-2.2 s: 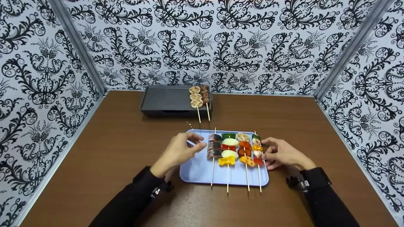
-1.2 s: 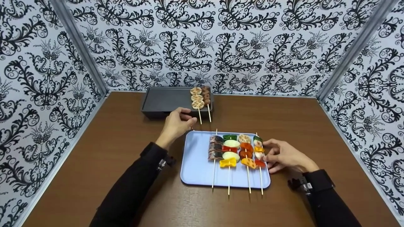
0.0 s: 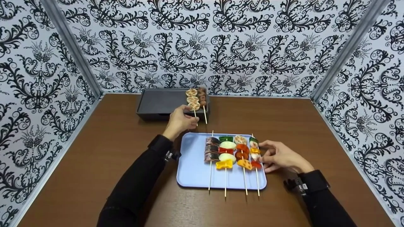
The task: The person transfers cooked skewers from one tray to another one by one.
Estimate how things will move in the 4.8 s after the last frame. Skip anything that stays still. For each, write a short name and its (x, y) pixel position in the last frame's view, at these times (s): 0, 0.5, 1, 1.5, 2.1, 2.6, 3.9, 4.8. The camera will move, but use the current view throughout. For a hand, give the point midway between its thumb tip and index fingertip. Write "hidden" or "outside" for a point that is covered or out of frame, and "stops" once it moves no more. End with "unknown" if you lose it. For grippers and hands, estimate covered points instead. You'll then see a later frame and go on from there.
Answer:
lotus root slice skewer: (193, 102) (193, 102) (192, 102) (191, 100) (188, 100) (188, 102) (190, 111) (189, 121)
left hand: (196, 116) (198, 116) (196, 116) (194, 116) (191, 118) (191, 121) (192, 134) (191, 144)

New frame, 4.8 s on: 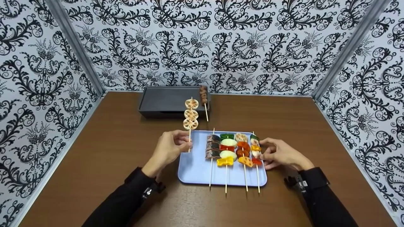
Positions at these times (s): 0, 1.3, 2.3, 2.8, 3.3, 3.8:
lotus root slice skewer: (191, 118) (193, 130) (198, 144) (200, 147) (201, 149) (202, 150)
left hand: (192, 141) (193, 155) (197, 168) (198, 172) (199, 175) (200, 176)

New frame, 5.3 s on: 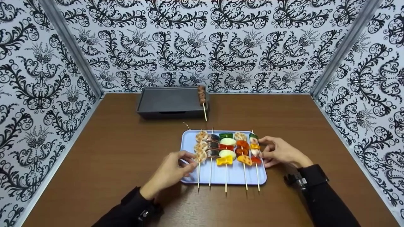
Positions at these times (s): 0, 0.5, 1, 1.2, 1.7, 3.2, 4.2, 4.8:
left hand: (197, 163) (195, 156) (194, 144) (194, 141) (193, 131) (205, 112) stops

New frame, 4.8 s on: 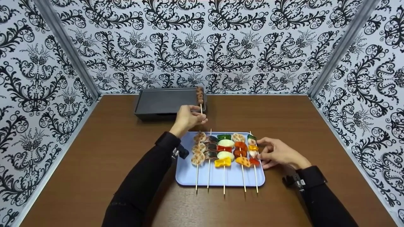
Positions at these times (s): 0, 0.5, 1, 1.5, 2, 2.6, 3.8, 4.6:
brown meatball skewer: (200, 98) (200, 98) (197, 100) (193, 103) (193, 105) (193, 113) (188, 133) (186, 142)
left hand: (204, 115) (203, 116) (200, 119) (196, 122) (195, 128) (194, 138) (187, 159) (186, 168)

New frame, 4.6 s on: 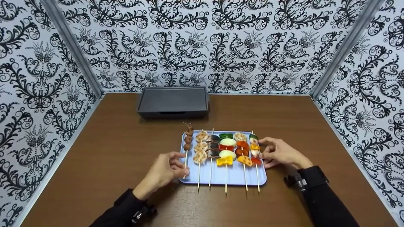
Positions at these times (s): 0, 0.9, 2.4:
brown meatball skewer: (188, 141) (190, 149) (190, 149)
left hand: (188, 166) (190, 176) (179, 154)

